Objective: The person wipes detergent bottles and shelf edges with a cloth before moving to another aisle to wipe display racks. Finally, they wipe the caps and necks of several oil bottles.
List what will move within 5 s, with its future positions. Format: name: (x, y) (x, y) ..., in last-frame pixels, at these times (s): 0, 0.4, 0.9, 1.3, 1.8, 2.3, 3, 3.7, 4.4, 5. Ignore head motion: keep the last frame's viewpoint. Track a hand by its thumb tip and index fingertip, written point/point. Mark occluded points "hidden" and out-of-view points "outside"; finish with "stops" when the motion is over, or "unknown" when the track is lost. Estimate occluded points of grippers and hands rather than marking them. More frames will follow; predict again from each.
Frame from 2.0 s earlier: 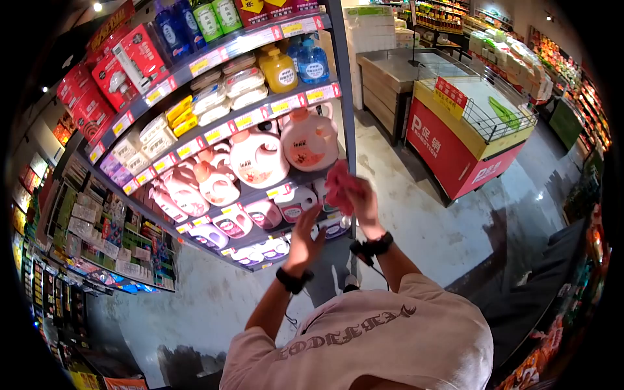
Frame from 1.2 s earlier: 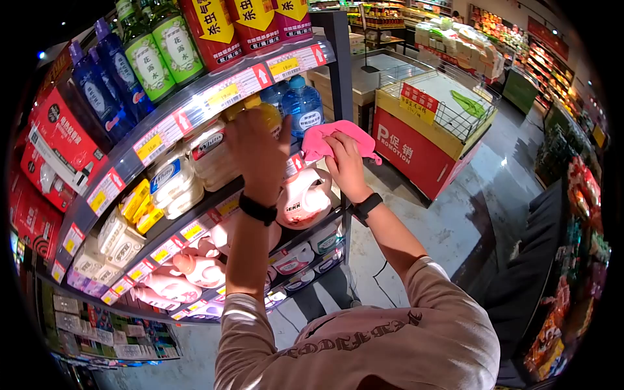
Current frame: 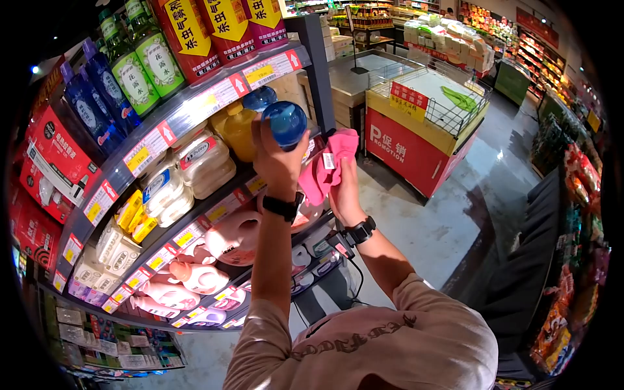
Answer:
pink cloth: (327, 168) (351, 180) (325, 201) (282, 120) (284, 133) (364, 88) (303, 106) (356, 141) (355, 147) (190, 182)
blue pump bottle: (285, 124) (317, 216) (313, 243) (258, 260) (262, 231) (257, 234) (271, 168) (283, 104) (281, 117) (281, 117)
left hand: (304, 128)/(266, 113) (333, 228)/(289, 209) (307, 252)/(305, 255) (284, 273)/(230, 264) (292, 232)/(241, 229) (292, 238)/(233, 232) (299, 163)/(249, 149) (304, 106)/(266, 91) (172, 199)/(149, 187) (173, 203)/(152, 188)
right hand: (348, 153)/(338, 143) (356, 196)/(325, 189) (329, 214)/(316, 210) (287, 139)/(286, 113) (281, 140)/(291, 141) (379, 84)/(377, 72) (314, 114)/(305, 114) (361, 134)/(354, 132) (363, 154)/(360, 145) (191, 175)/(171, 163)

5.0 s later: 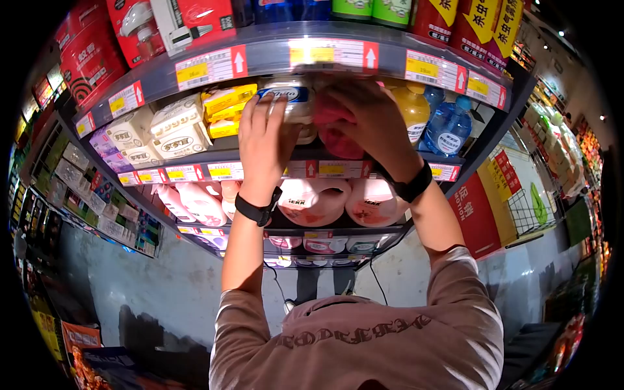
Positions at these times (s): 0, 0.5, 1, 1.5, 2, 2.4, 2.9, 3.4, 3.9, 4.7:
pink cloth: (336, 122) (285, 123) (300, 120) (262, 150) (207, 171) (177, 175) (130, 186) (144, 191) (144, 203) (135, 187)
left hand: (292, 127)/(285, 96) (283, 126)/(272, 94) (280, 133)/(267, 100) (229, 195)/(223, 178) (198, 201)/(194, 184) (173, 207)/(166, 190) (128, 212)/(122, 195) (127, 208)/(124, 194) (123, 196)/(119, 193) (122, 171)/(120, 168)
right hand: (340, 115)/(330, 88) (291, 115)/(279, 86) (311, 127)/(289, 105) (239, 187)/(227, 162) (188, 196)/(178, 181) (163, 203)/(158, 191) (123, 205)/(124, 185) (139, 195)/(135, 185) (144, 198)/(146, 190) (136, 186)/(140, 181)

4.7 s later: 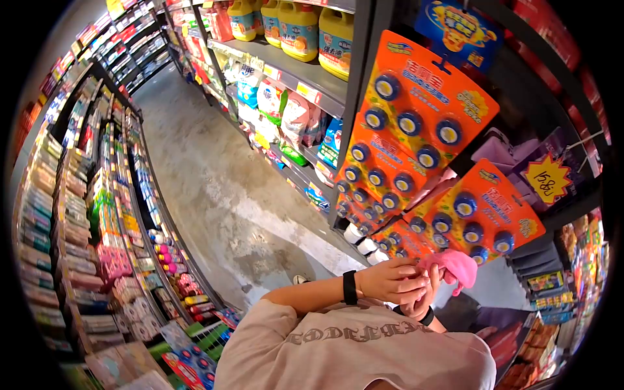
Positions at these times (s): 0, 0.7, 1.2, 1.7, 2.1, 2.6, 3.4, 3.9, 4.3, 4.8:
pink cloth: (453, 266) (305, 131) (293, 86) (251, 62) (221, 51) (197, 38) (184, 30) (178, 31) (170, 30) (167, 28)
left hand: (414, 291)/(416, 290) (271, 158)/(274, 141) (264, 106)/(270, 85) (233, 75)/(235, 60) (204, 65)/(206, 53) (190, 50)/(191, 42) (176, 40)/(177, 35) (168, 42)/(169, 35) (164, 40)/(165, 35) (162, 36)/(161, 32)
right hand: (406, 284)/(416, 270) (281, 154)/(277, 134) (274, 93)/(283, 81) (241, 68)/(245, 59) (214, 57)/(216, 50) (192, 42)/(195, 37) (179, 37)/(181, 33) (174, 36)/(176, 33) (166, 35)/(168, 32) (164, 32)/(164, 30)

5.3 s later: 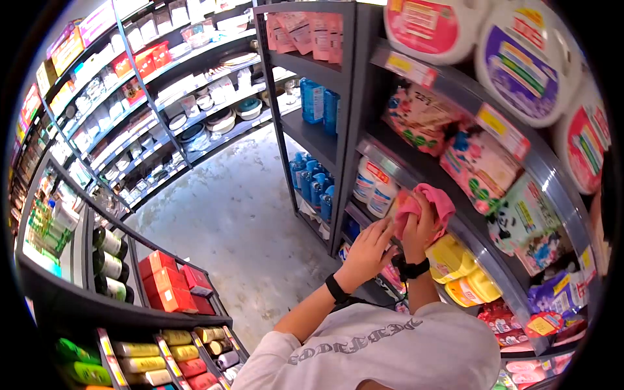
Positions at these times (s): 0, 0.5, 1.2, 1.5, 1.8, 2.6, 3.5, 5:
pink cloth: (431, 206) (319, 122) (273, 90) (277, 105) (273, 104) (271, 59) (308, 50) (283, 56)
left hand: (393, 247)/(396, 221) (286, 160)/(285, 140) (266, 93)/(268, 84) (271, 100)/(274, 96) (272, 99)/(276, 93) (288, 53)/(285, 45) (288, 20)/(285, 22) (278, 63)/(273, 53)
right hand: (413, 208)/(413, 192) (306, 128)/(311, 115) (274, 92)/(287, 82) (281, 111)/(292, 102) (277, 108)/(285, 101) (267, 74)/(266, 66) (308, 59)/(312, 48) (285, 67)/(284, 58)

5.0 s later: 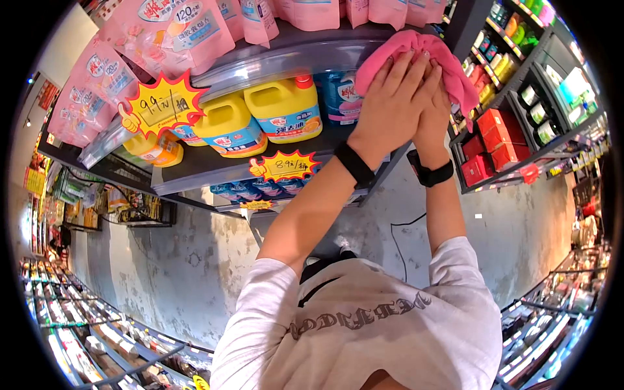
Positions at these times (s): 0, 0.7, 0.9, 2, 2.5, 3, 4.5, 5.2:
pink cloth: (414, 60) (370, 149) (338, 155) (229, 173) (240, 169) (239, 169) (288, 148) (216, 236)
yellow jug with blue label: (187, 135) (187, 135) (187, 135) (187, 135) (201, 131) (190, 148) (175, 146) (179, 147)
left hand: (419, 97)/(440, 70) (362, 167)/(368, 152) (334, 175)/(337, 161) (186, 159)/(180, 148) (179, 115)/(176, 104) (166, 131)/(169, 120) (206, 127)/(209, 119) (135, 136)/(134, 127)
right hand: (404, 87)/(412, 62) (363, 168)/(363, 154) (336, 179)/(333, 165) (223, 191)/(213, 177) (230, 181)/(221, 167) (229, 182)/(222, 170) (275, 96)/(273, 83) (219, 206)/(212, 197)

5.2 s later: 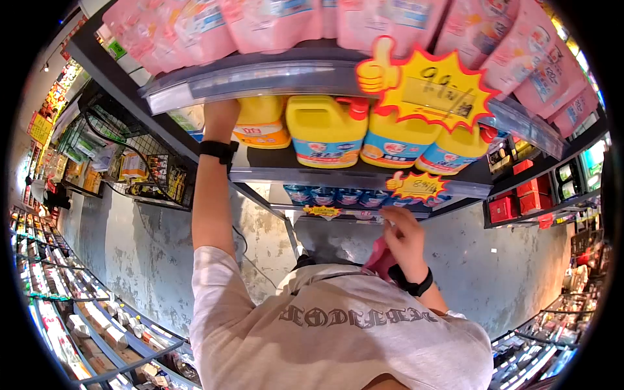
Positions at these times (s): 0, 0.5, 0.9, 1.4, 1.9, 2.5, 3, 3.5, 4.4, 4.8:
pink cloth: (380, 255) (334, 231) (333, 229) (331, 213) (318, 213) (319, 183) (318, 183) (326, 185) (320, 179) (357, 201)
yellow jug with orange label: (260, 123) (250, 132) (235, 129) (251, 128) (258, 124) (262, 120) stops
yellow jug with blue label: (326, 132) (326, 132) (326, 132) (326, 132) (326, 132) (325, 121) (338, 120) (349, 126) (341, 118) (330, 113)
left hand: (230, 94)/(232, 80) (230, 106)/(238, 91) (221, 122)/(220, 99) (262, 151)/(237, 130) (267, 143)/(244, 123) (268, 136)/(245, 116) (330, 111)/(323, 88) (359, 100)/(349, 77) (356, 98)/(344, 75) (342, 201)/(347, 181)
right hand: (388, 221)/(384, 210) (352, 212)/(350, 200) (347, 210)/(346, 200) (341, 206)/(344, 191) (317, 179)/(322, 173) (317, 143)/(323, 142) (318, 147)/(324, 143) (323, 146)/(326, 144) (322, 186)/(317, 169) (370, 206)/(376, 195)

